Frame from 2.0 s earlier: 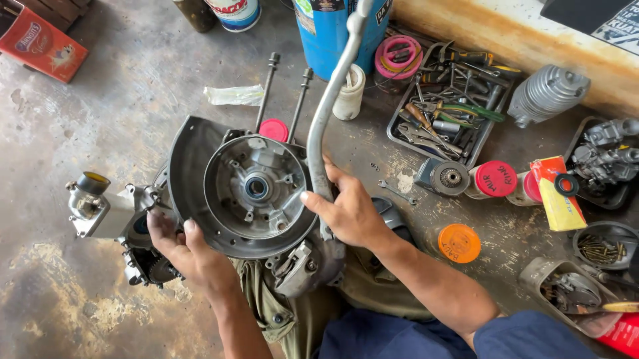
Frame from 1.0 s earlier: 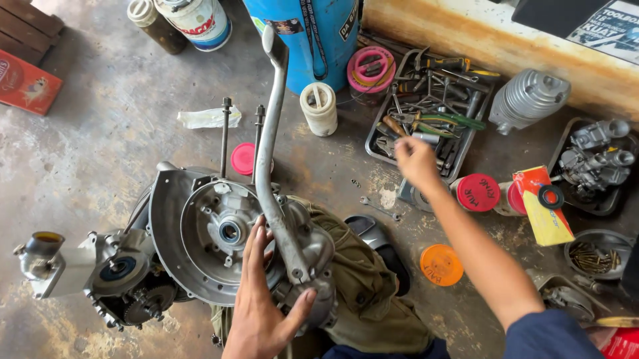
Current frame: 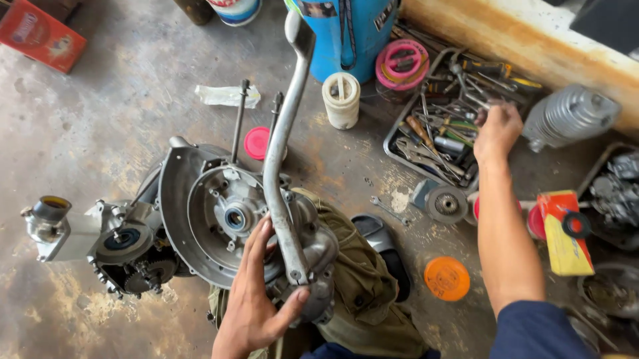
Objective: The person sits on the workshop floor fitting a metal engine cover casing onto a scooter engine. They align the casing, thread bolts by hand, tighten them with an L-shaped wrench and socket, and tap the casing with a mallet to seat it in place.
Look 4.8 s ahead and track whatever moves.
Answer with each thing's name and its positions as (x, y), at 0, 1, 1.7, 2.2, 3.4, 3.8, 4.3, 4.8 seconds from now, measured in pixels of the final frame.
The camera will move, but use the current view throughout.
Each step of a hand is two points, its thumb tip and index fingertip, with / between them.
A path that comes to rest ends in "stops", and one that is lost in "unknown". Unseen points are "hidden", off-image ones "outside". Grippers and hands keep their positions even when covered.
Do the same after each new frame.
metal engine casing with kick-start lever: (248, 227) (248, 248) (248, 252) (247, 254) (245, 250) (243, 251) (239, 250) (237, 250)
Y-shaped three-way socket wrench: (467, 92) (406, 295) outside outside outside outside outside (366, 294)
left hand: (306, 291)/(270, 224) (306, 326)/(282, 270) (284, 321)/(278, 300) (278, 327)/(268, 315) (278, 320)/(266, 312) (281, 325)/(277, 321) (302, 324)/(285, 278) (303, 321)/(302, 287)
right hand: (492, 111)/(491, 106) (479, 271)/(463, 258) (406, 357)/(384, 341) (390, 347)/(378, 349) (386, 342)/(373, 332) (357, 325)/(353, 301) (383, 275)/(369, 256) (392, 240)/(383, 228)

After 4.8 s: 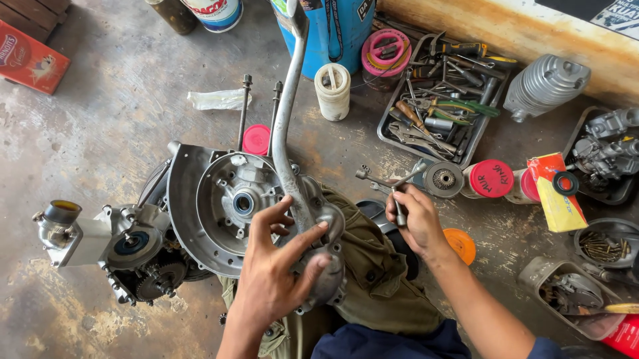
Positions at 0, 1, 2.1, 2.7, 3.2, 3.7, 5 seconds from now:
Y-shaped three-way socket wrench: (393, 187) (414, 199) (463, 125) (463, 117) stops
left hand: (330, 254)/(324, 227) (404, 165)/(399, 146) (391, 163)/(393, 129) (390, 163)/(392, 124) (390, 168)/(391, 131) (389, 168)/(390, 130) (388, 165)/(384, 134)
right hand: (398, 195)/(388, 186) (391, 194)/(385, 188) (458, 140)/(454, 135) (441, 151)/(447, 145) (398, 159)/(399, 152) (402, 160)/(401, 154) (379, 135)/(387, 142)

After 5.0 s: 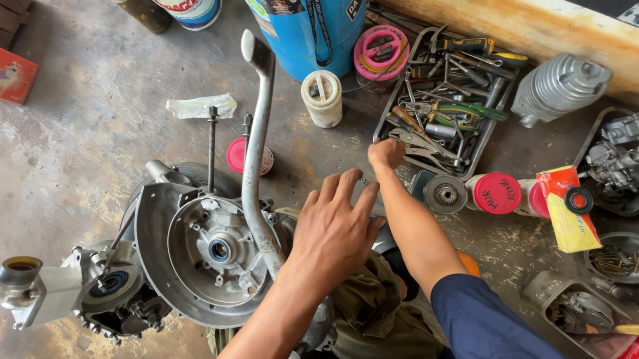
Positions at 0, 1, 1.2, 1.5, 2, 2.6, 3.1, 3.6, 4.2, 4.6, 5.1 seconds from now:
T-shaped socket wrench with thick tubular handle: (494, 92) (494, 92) (494, 92) (490, 98) (483, 108) (454, 204) (416, 222) (390, 210) (334, 247) (217, 324) outside
left hand: (379, 218)/(373, 182) (385, 224)/(381, 187) (383, 221)/(379, 185) (384, 224)/(381, 185) (383, 257)/(394, 202) (389, 254)/(385, 202) (401, 304)/(410, 282) outside/(382, 344) (165, 323)/(210, 277) (180, 309)/(211, 272) (180, 304)/(217, 262)
right hand: (377, 140)/(386, 147) (476, 106)/(478, 102) (484, 116)/(491, 100) (484, 113)/(493, 110) (474, 123)/(475, 104) (463, 201)/(481, 162) (414, 209)/(418, 160) (407, 223)/(406, 188) (319, 292)/(292, 281) outside/(183, 346) outside

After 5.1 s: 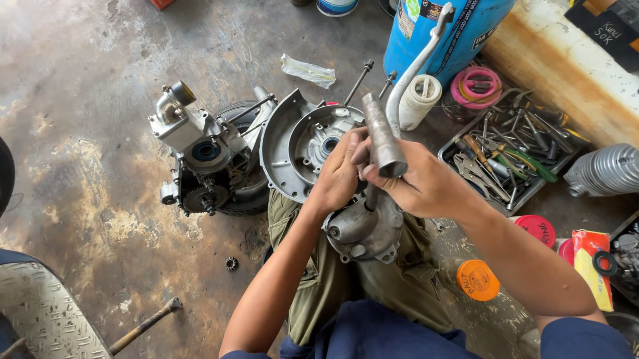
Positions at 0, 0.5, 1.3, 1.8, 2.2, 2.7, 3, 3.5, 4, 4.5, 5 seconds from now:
T-shaped socket wrench with thick tubular handle: (382, 140) (355, 156) (350, 156) (365, 166) (361, 175) (362, 178) (367, 161) (367, 165) (363, 173) (369, 181) (379, 147)
left hand: (357, 137)/(378, 130) (365, 175)/(370, 165) (372, 196)/(368, 197) (368, 198)/(367, 204) (316, 172)/(360, 193) (368, 202)/(360, 204) (366, 201)/(374, 192) (365, 208)/(353, 204) (361, 204)/(372, 190) (351, 210)/(351, 224) (357, 192)/(375, 206)
right hand: (369, 175)/(366, 174) (353, 188)/(349, 176) (349, 174)/(344, 132) (341, 177)/(365, 148) (336, 168)/(331, 164) (337, 178)/(333, 149) (379, 192)/(361, 81) (352, 200)/(383, 123) (335, 191)/(405, 155) (365, 200)/(328, 170) (386, 151)/(341, 145)

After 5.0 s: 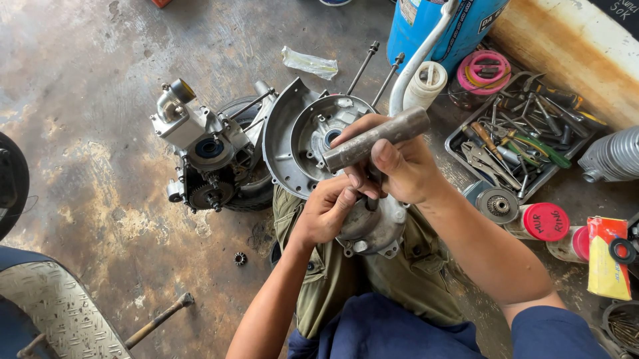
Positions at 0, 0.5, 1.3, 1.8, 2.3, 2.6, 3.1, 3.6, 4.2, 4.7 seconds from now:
metal engine casing with kick-start lever: (333, 165) (340, 158) (335, 154) (338, 155) (340, 151) (342, 149) (342, 145) (340, 158) stops
T-shaped socket wrench with thick tubular handle: (376, 140) (416, 118) (387, 146) (384, 177) (380, 191) (369, 203) (359, 207) (441, 148) (428, 150) (427, 133)
left hand: (357, 187)/(376, 200) (365, 200)/(367, 183) (359, 187)/(363, 184) (359, 193)/(366, 196) (356, 196)/(365, 188) (354, 195)/(365, 188) (349, 192)/(364, 186) (356, 192)/(369, 177) (321, 205)/(340, 186) (362, 232)/(350, 184)
right hand: (383, 143)/(338, 140) (439, 106)/(373, 117) (396, 148)/(349, 147) (369, 193)/(344, 166) (352, 204)/(335, 198) (338, 211)/(323, 202) (326, 207)/(313, 195) (413, 151)/(396, 124) (396, 137)/(405, 120) (401, 123)/(399, 114)

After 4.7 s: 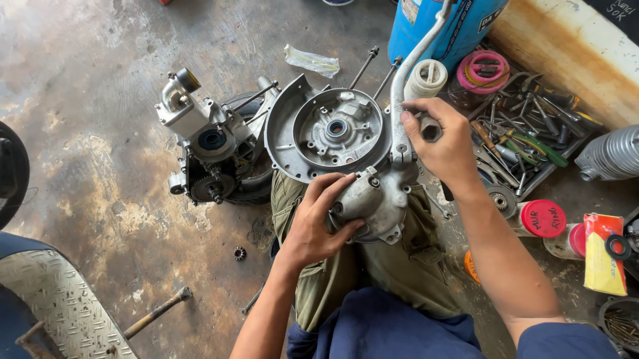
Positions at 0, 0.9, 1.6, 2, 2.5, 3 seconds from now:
T-shaped socket wrench with thick tubular handle: (428, 127) (469, 119) (426, 125) (446, 117) (532, 111) (426, 176)
left hand: (363, 222)/(352, 174) (360, 218)/(333, 195) (365, 219)/(329, 193) (362, 217)/(329, 194) (362, 220)/(325, 191) (383, 215)/(367, 171)
right hand: (402, 116)/(401, 108) (449, 97)/(448, 78) (432, 101)/(407, 93) (466, 100)/(440, 90) (528, 92)/(514, 82) (432, 167)/(430, 172)

